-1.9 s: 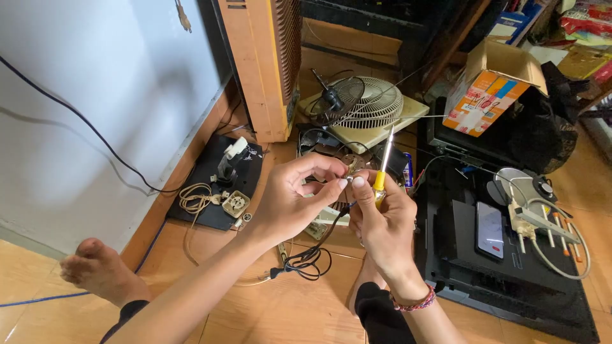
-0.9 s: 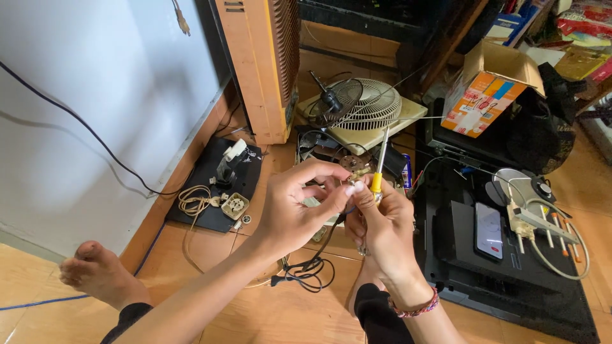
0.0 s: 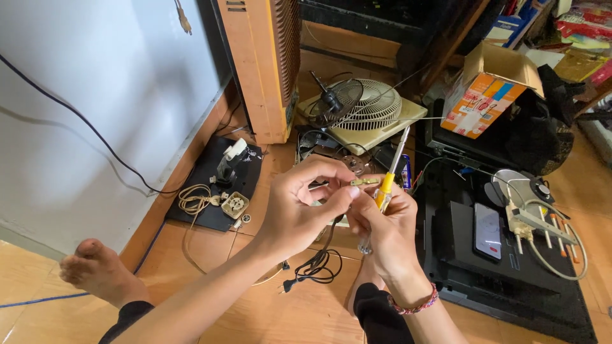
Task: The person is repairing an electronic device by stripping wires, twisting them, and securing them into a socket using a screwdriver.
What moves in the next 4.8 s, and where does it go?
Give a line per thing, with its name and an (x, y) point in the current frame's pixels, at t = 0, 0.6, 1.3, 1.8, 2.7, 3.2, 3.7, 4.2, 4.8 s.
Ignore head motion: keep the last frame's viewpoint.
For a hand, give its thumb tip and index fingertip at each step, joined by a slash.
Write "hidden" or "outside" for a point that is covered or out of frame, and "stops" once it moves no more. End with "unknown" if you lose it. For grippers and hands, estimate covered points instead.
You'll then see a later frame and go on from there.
yellow-handled screwdriver: (388, 180) (384, 185) (411, 188) (412, 195) (414, 194) (409, 193) (415, 195) (409, 195) (404, 190)
black power cord with plug: (318, 262) (309, 252) (326, 271) (318, 254) (317, 275) (316, 253) (312, 265) (315, 256) (310, 279)
small brass socket terminal: (364, 182) (351, 172) (353, 180) (353, 178) (354, 179) (351, 179) stops
left hand: (356, 190)/(356, 173) (346, 180)/(347, 171) stops
right hand: (354, 190)/(352, 187) (350, 186)/(351, 180) (367, 185)/(376, 182) (361, 188)/(370, 186) (359, 192)/(375, 189) (354, 190)/(371, 192) (356, 187)/(376, 196) (347, 186)/(366, 199) (350, 186)/(369, 198)

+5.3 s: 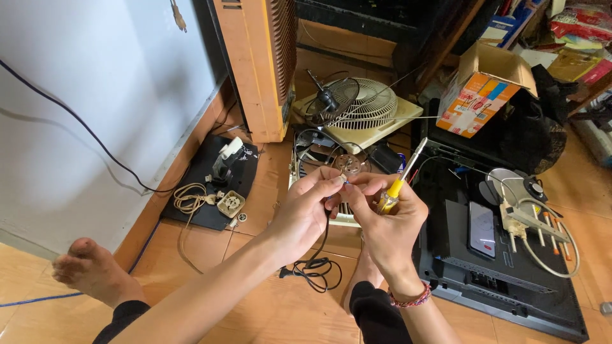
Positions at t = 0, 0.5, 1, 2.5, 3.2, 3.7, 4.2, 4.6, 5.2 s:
yellow-handled screwdriver: (396, 187) (394, 192) (392, 198) (382, 190) (332, 191) (331, 196) (335, 199) (334, 195) (350, 178)
black power cord with plug: (316, 268) (313, 268) (312, 272) (313, 265) (296, 247) (288, 243) (284, 244) (284, 242) (289, 241)
small brass socket terminal: (343, 178) (346, 178) (348, 180) (345, 179) (299, 150) (299, 146) (303, 151) (309, 169) (304, 155)
left hand: (342, 178)/(343, 177) (343, 179)/(347, 177) (347, 184)/(346, 181) (347, 186)/(338, 184) (300, 159)/(292, 159) (299, 161)/(290, 161) (301, 167)/(293, 165) (310, 177)/(305, 173) (301, 168)/(291, 166)
right hand: (347, 187)/(362, 192) (353, 191)/(364, 200) (354, 196)/(364, 209) (351, 189)/(352, 185) (333, 214)/(330, 174) (330, 217)/(326, 185) (334, 215)/(328, 189) (340, 214)/(340, 188) (350, 193)/(356, 177)

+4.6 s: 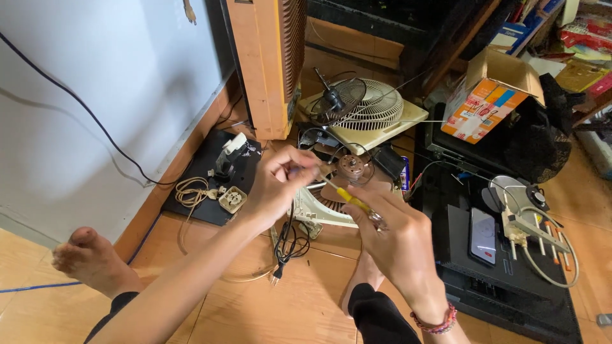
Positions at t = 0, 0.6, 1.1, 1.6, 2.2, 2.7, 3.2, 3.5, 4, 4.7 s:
yellow-handled screwdriver: (344, 194) (361, 178) (374, 172) (372, 178) (370, 178) (375, 176) (374, 171) (375, 169) (373, 165) (359, 171)
black power cord with plug: (290, 239) (295, 238) (314, 255) (315, 256) (311, 258) (311, 261) (309, 258) stops
small brass socket terminal: (318, 167) (315, 154) (339, 174) (343, 176) (347, 177) (349, 180) (343, 179) (338, 188) (333, 188) (324, 200)
left hand: (319, 176)/(314, 171) (311, 165)/(302, 163) (337, 181)/(330, 177) (340, 182)/(333, 177) (344, 182)/(338, 179) (346, 186)/(348, 172) (337, 188)/(342, 180) (334, 197)/(337, 189) (331, 201)/(330, 193) (323, 212)/(327, 205)
right hand: (349, 213)/(351, 187) (361, 193)/(367, 177) (343, 187)/(346, 183) (339, 188)/(344, 183) (349, 188)/(354, 181) (359, 189)/(354, 181) (352, 189)/(355, 180) (349, 193)/(358, 182) (345, 194)/(358, 181) (338, 204)/(350, 188)

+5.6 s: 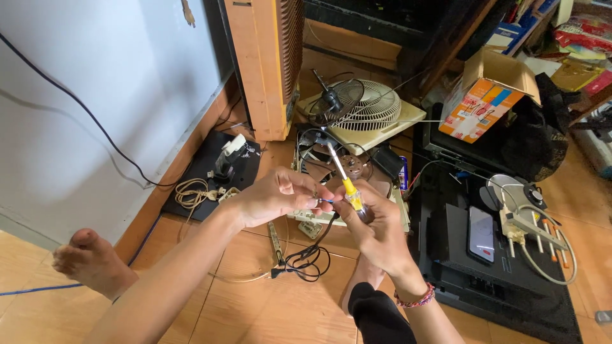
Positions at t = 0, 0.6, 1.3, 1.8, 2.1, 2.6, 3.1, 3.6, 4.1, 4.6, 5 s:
yellow-handled screwdriver: (349, 186) (340, 179) (333, 209) (334, 212) (334, 214) (337, 213) (340, 213) (332, 217) (329, 221) stops
black power cord with plug: (307, 257) (310, 264) (284, 250) (284, 248) (282, 248) (282, 246) (282, 246) (288, 245) (284, 242) stops
small brass socket terminal: (318, 199) (301, 183) (296, 182) (298, 188) (299, 189) (302, 185) (304, 188) (294, 188) (294, 194) (289, 195) (289, 192)
left hand: (315, 207)/(328, 199) (298, 194)/(305, 183) (288, 188)/(298, 180) (292, 196)/(298, 189) (292, 196)/(299, 190) (299, 193)/(308, 185) (298, 195)/(303, 188) (292, 199)/(297, 192) (289, 201)/(293, 195) (284, 201)/(291, 199) (286, 201)/(294, 192)
right hand: (338, 204)/(332, 202) (338, 208)/(344, 176) (348, 234)/(347, 210) (349, 232)/(352, 208) (346, 236)/(357, 218) (343, 230)/(349, 214) (344, 233)/(352, 213) (337, 232)/(341, 217) (333, 241)/(337, 219) (333, 242)/(331, 229) (338, 231)/(330, 232)

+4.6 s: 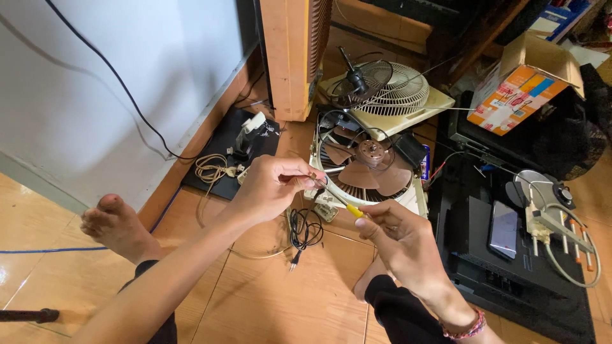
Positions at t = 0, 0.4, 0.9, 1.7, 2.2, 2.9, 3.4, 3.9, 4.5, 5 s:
yellow-handled screwdriver: (354, 210) (352, 210) (351, 208) (358, 195) (366, 212) (363, 200) (355, 195) (353, 194) (349, 195) (337, 203)
black power cord with plug: (304, 226) (305, 225) (303, 226) (307, 230) (310, 251) (313, 237) (319, 220) (289, 192) (280, 197) (284, 194)
small brass socket terminal: (315, 178) (315, 175) (310, 173) (321, 194) (343, 206) (341, 203) (335, 198) (338, 192) (334, 204) (322, 211)
left hand: (309, 183)/(316, 182) (312, 183)/(320, 175) (307, 181)/(319, 170) (317, 192)/(326, 190) (337, 209)/(346, 204) (336, 202)/(344, 200) (335, 200)/(337, 197) (338, 199)/(338, 188) (329, 209)/(332, 199) (315, 212)/(321, 201)
right hand: (359, 229)/(357, 215) (365, 218)/(355, 218) (362, 220)/(355, 215) (357, 208)/(350, 205) (359, 224)/(358, 216) (351, 214)/(350, 204) (340, 204)/(340, 197) (340, 205)/(340, 198) (335, 211)/(339, 203) (322, 218)/(326, 211)

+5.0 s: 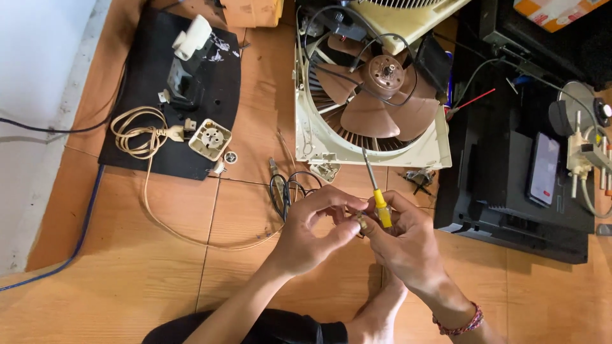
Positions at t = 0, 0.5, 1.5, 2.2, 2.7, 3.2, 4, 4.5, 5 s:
yellow-handled screwdriver: (379, 199) (364, 206) (352, 189) (338, 224) (334, 224) (313, 223) (329, 207) (310, 218) (297, 209)
black power cord with plug: (293, 188) (290, 185) (293, 185) (300, 204) (298, 203) (294, 198) (318, 195) (320, 194) (317, 190)
small brass socket terminal: (361, 221) (335, 210) (318, 214) (296, 190) (296, 192) (276, 180) (276, 199) (272, 203) (271, 200)
left hand: (354, 230)/(362, 210) (333, 215)/(334, 208) (320, 218)/(320, 209) (298, 198)/(299, 185) (295, 198)/(297, 189) (275, 189)/(274, 177) (274, 204)/(276, 199) (269, 205)/(270, 202) (269, 201)/(268, 202)
right hand: (359, 225)/(361, 211) (352, 230)/(349, 218) (341, 211)/(339, 194) (342, 243)/(340, 217) (340, 245)/(334, 220) (317, 238)/(312, 221) (328, 211)/(321, 203) (310, 221)/(299, 213) (298, 215)/(286, 207)

